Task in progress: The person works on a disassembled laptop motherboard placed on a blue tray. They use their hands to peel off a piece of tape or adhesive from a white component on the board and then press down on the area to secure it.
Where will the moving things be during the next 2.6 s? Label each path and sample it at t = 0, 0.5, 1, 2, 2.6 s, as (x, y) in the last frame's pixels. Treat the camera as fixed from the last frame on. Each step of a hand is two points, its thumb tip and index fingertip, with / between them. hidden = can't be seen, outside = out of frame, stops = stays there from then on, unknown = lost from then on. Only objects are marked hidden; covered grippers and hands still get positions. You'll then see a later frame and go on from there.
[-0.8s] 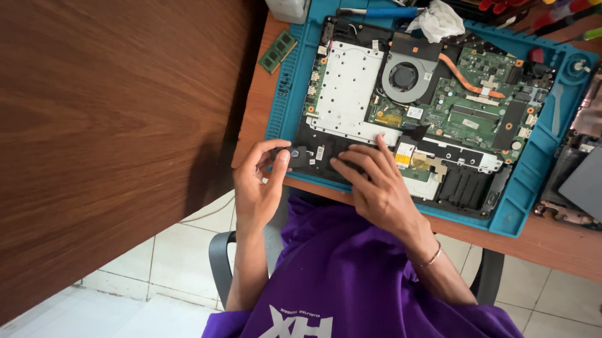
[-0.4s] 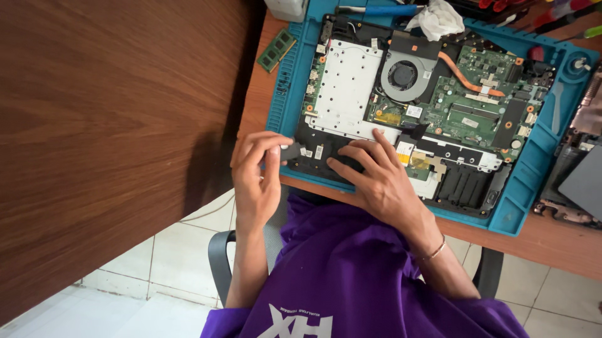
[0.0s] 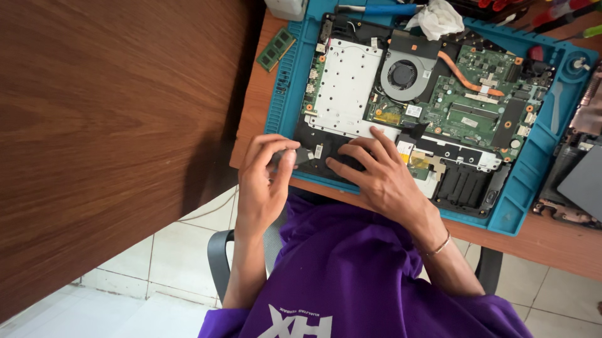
small black laptop speaker module: (294, 157) (295, 169) (296, 172) (294, 168) (299, 170)
left hand: (292, 152)/(297, 145) (310, 177)/(309, 161) (321, 182)/(318, 169) (297, 177)/(301, 166) (302, 187)/(303, 180)

